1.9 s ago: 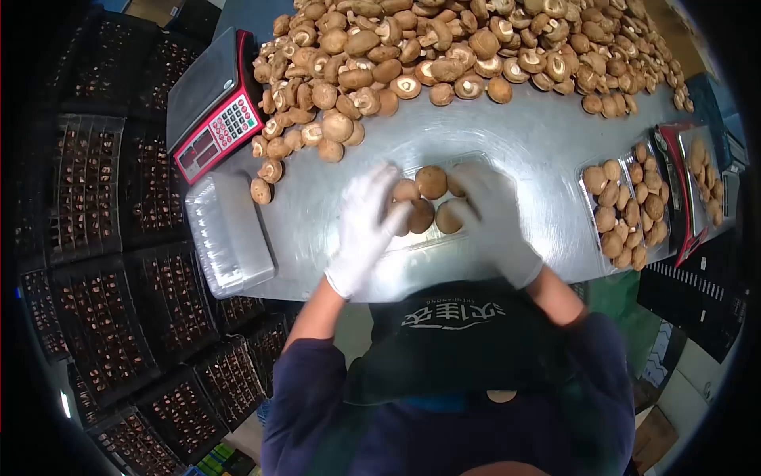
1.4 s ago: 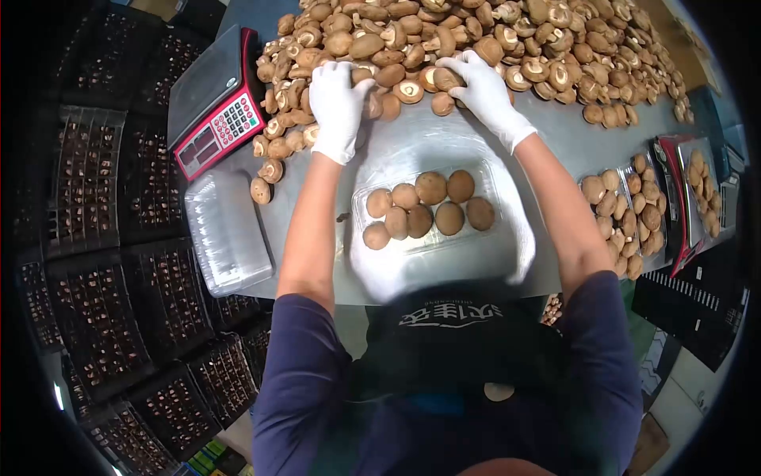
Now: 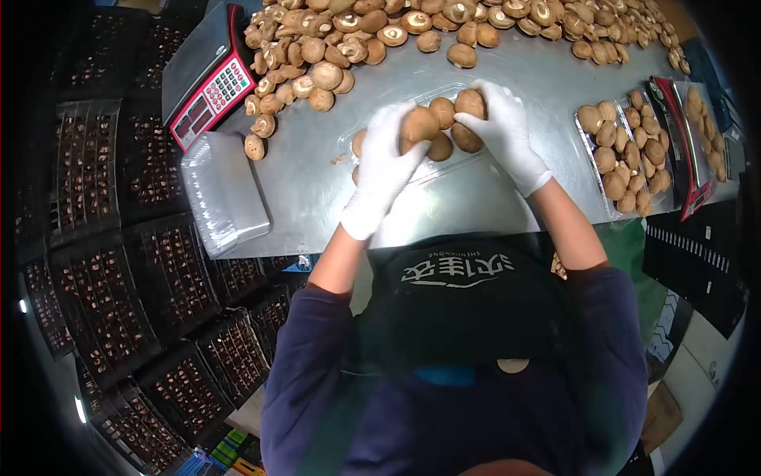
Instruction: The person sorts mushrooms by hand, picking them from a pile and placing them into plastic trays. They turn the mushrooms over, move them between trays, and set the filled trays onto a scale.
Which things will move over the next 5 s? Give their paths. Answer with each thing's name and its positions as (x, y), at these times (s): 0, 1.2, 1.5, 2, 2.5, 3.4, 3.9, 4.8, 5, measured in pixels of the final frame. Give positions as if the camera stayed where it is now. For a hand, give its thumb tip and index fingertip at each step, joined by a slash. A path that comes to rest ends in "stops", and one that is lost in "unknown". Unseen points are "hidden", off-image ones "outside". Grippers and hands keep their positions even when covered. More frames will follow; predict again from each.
clear plastic tray of mushrooms: (426, 137) (445, 153) (539, 192) (555, 165) stops
clear plastic tray: hidden hidden hidden hidden (210, 197) (422, 175) stops
brown mushroom: (419, 125) (449, 144) (548, 193) hidden hidden hidden hidden hidden hidden
brown mushroom: (470, 105) (498, 132) (580, 224) hidden hidden hidden hidden hidden hidden
brown mushroom: hidden hidden hidden hidden (315, 80) (423, 176) (424, 182) stops
brown mushroom: hidden hidden hidden hidden hidden (302, 85) (331, 126) (375, 174) (375, 174)
left hand: (423, 143)/(414, 105) (358, 175)/(361, 161) (458, 142)/(466, 131) (267, 178)/(252, 169) (234, 212)/(228, 212) (339, 94)/(322, 87) (295, 117)/(330, 107) (349, 86)/(333, 74) (333, 84)/(328, 78)
right hand: (461, 116)/(474, 84) (508, 181)/(507, 165) (549, 245)/(556, 243) (601, 246)/(597, 243) (327, 81)/(303, 73) (429, 185)/(408, 153) (358, 62)/(350, 36) (544, 250)/(550, 215) (455, 127)/(451, 108)

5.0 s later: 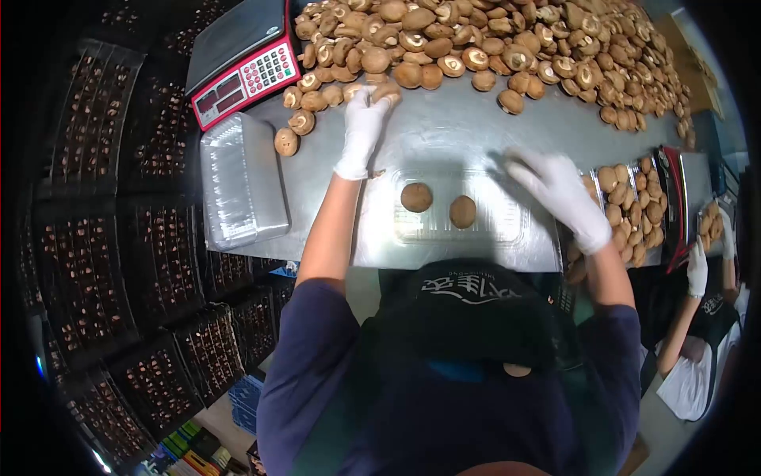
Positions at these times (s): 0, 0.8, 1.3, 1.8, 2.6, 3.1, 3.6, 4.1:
brown mushroom: hidden (376, 78) (430, 171) (446, 186) stops
brown mushroom: hidden (435, 85) (446, 98) (479, 190) stops
brown mushroom: hidden hidden (403, 181) (395, 189) (417, 222) (417, 222) (417, 222) hidden
brown mushroom: hidden (461, 88) (494, 137) (525, 194) (509, 191) stops
brown mushroom: hidden hidden hidden (390, 109) (390, 109) (393, 101) (429, 155) (436, 216)
brown mushroom: hidden hidden hidden (511, 104) (511, 104) (506, 112) (532, 182) (494, 226)
left hand: (390, 98)/(384, 91) (378, 61)/(369, 60) (431, 188)/(426, 153) (414, 201)/(409, 169) (402, 195)/(397, 175) (387, 97)/(391, 77) (438, 177)/(435, 134) (439, 233)/(442, 202)
right hand: (512, 171)/(509, 153) (442, 71)/(442, 69) (446, 114)/(453, 90) (505, 192)/(507, 166) (518, 155)/(526, 122) (509, 118)/(501, 104) (539, 187)/(525, 168) (508, 221)/(514, 205)

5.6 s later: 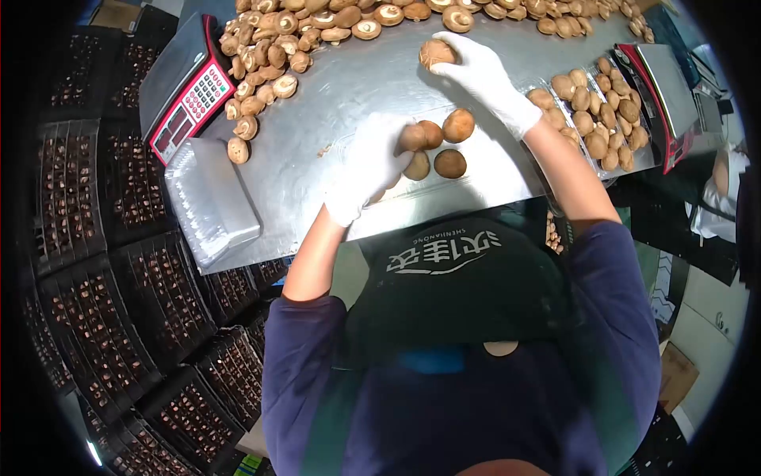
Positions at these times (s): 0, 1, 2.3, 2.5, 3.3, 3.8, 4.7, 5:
clear plastic tray of mushrooms: (551, 125) (551, 125) (551, 125) (551, 125) (551, 125) (551, 125) (591, 136) (596, 131)
clear plastic tray of mushrooms: (591, 119) (591, 119) (591, 119) (591, 119) (591, 119) (617, 123) (625, 112) (625, 112)
clear plastic tray of mushrooms: (621, 102) (621, 103) (674, 89) stops
left hand: (408, 152)/(411, 121) (583, 58)/(580, 57) outside outside (535, 76)/(531, 69) (579, 65)/(579, 68) (548, 90)/(538, 87) (487, 63)/(475, 45)
right hand: (436, 75)/(435, 44) (637, 152)/(637, 149) (715, 170)/(711, 164) (714, 149)/(711, 142) (628, 185)/(621, 185) (626, 173)/(628, 167) (594, 208)/(590, 191) (586, 218)/(580, 210)

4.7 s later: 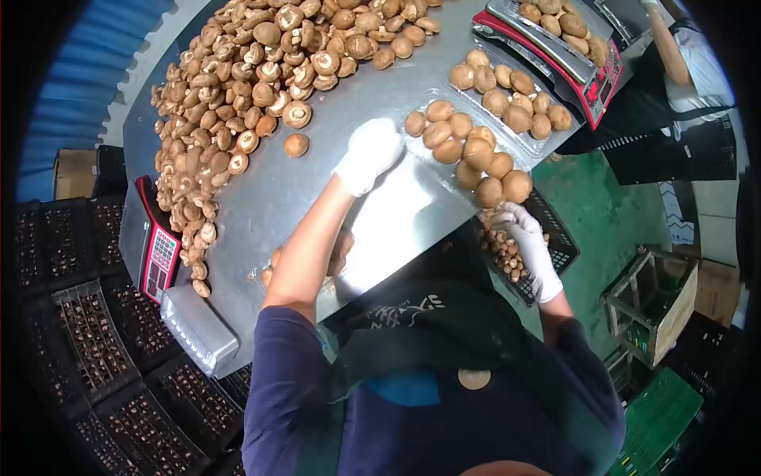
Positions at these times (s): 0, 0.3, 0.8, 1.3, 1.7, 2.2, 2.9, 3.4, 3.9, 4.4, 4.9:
clear plastic tray of mushrooms: (468, 152) (463, 137) stops
clear plastic tray: (309, 262) (309, 262) (309, 262) (309, 262) (309, 262) (309, 262) (340, 236) (425, 188) (373, 215) stops
clear plastic tray: hidden hidden hidden hidden hidden hidden hidden hidden (194, 326) (194, 326) (254, 294)
brown mushroom: hidden hidden (304, 272) (304, 272) (304, 272) (315, 263) (331, 249) (412, 194) hidden hidden hidden
brown mushroom: hidden hidden (269, 277) (269, 277) (269, 277) (269, 277) (290, 235) (383, 152) hidden hidden hidden
brown mushroom: hidden hidden (276, 259) (276, 259) (276, 259) (276, 259) (315, 223) (413, 163) hidden hidden hidden
brown mushroom: hidden hidden (282, 297) (282, 297) (282, 297) (282, 297) (294, 261) (368, 172) hidden hidden hidden
brown mushroom: hidden hidden (326, 221) (326, 221) (326, 221) (326, 221) (388, 211) (474, 209) hidden hidden hidden
brown mushroom: hidden hidden (286, 283) (286, 283) (286, 283) (294, 271) (308, 251) (389, 177) hidden hidden hidden
brown mushroom: hidden hidden (333, 258) (333, 258) (333, 258) (333, 258) (368, 256) (433, 224) hidden hidden hidden
brown mushroom: hidden hidden (288, 254) (288, 254) (288, 254) (307, 241) (336, 221) (435, 175) hidden hidden hidden
brown mushroom: hidden hidden (335, 243) (335, 243) (335, 243) (335, 243) (380, 243) (453, 230) hidden hidden hidden
brown mushroom: (201, 288) (201, 288) (201, 288) (198, 269) (207, 277) (307, 262) (360, 240) (439, 203) hidden hidden hidden
left hand: (394, 137)/(390, 137) (298, 174)/(290, 156) (258, 293)/(255, 283) (199, 286)/(193, 281) (194, 291)/(198, 264) (319, 277)/(298, 248) (282, 253)/(281, 237) (338, 161)/(339, 143) (198, 330)/(198, 332) (198, 330)/(197, 333) (253, 295)/(247, 283)
right hand: (503, 226)/(494, 208) (498, 240)/(491, 233) (334, 200)/(331, 187) (310, 151)/(310, 130) (295, 150)/(294, 126) (323, 171)/(318, 146) (406, 245)/(406, 232) (480, 247)/(480, 240) (333, 159)/(325, 143) (286, 149)/(279, 150) (284, 138)/(274, 162)

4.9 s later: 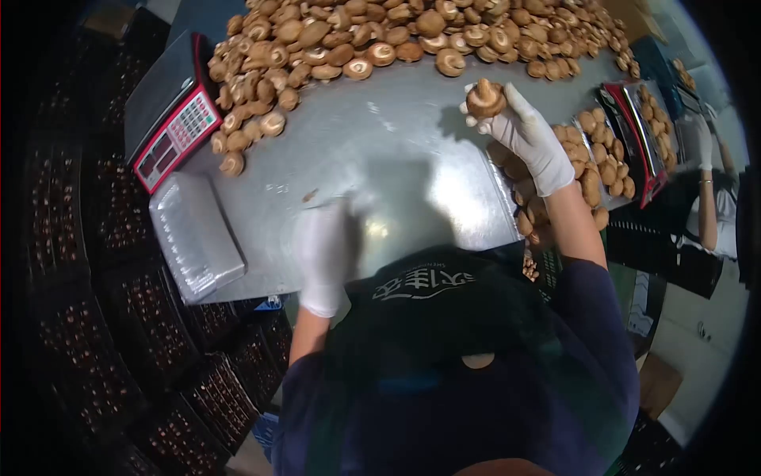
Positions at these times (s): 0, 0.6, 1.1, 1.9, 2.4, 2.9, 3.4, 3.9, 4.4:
clear plastic tray: (327, 220) (395, 191) stops
brown mushroom: (485, 100) (404, 180) stops
brown mushroom: hidden (372, 54) (348, 101) (358, 211) stops
brown mushroom: hidden hidden (301, 121) (267, 128) (289, 122) (358, 170) (366, 180) (374, 190) (374, 190)
brown mushroom: hidden hidden hidden hidden hidden (377, 110) (436, 152) (427, 175) (426, 175)
brown mushroom: hidden hidden hidden hidden hidden (372, 88) (409, 144) (304, 177) (332, 200)
left hand: (335, 221)/(340, 204) (295, 106)/(291, 96) (314, 127)/(293, 111) (271, 139)/(262, 125) (279, 127)/(281, 112) (369, 178)/(351, 146) (407, 167)/(398, 124) (278, 187)/(302, 169) (341, 210)/(322, 184)
right hand: (501, 84)/(464, 94) (368, 97)/(369, 76) (356, 85)/(345, 91) (373, 217)/(352, 195) (336, 68)/(308, 34) (372, 99)/(356, 80) (428, 129)/(398, 128) (423, 168)/(408, 155) (402, 147)/(389, 131)

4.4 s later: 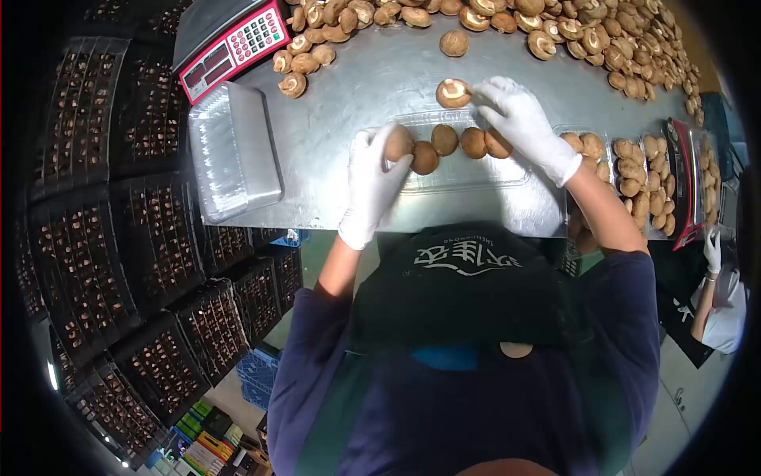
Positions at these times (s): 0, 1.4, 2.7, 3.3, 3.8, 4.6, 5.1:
brown mushroom: (453, 93) (518, 176) stops
brown mushroom: (453, 43) (459, 84) (450, 174) stops
small brown mushroom: hidden hidden hidden (341, 60) (579, 129) (493, 177) (493, 177)
brown mushroom: hidden hidden hidden (279, 58) (556, 220) (461, 126) (466, 132)
left hand: (405, 156)/(393, 124) (468, 107)/(456, 69) (308, 75)/(279, 68) (311, 68)/(299, 49) (523, 197)/(528, 174) (452, 119)/(462, 112) (478, 35)/(489, 20)
right hand: (484, 109)/(474, 90) (532, 51)/(535, 26) (456, 156)/(449, 145) (341, 70)/(334, 54) (582, 127)/(569, 121) (552, 84)/(558, 60) (528, 43)/(525, 21)

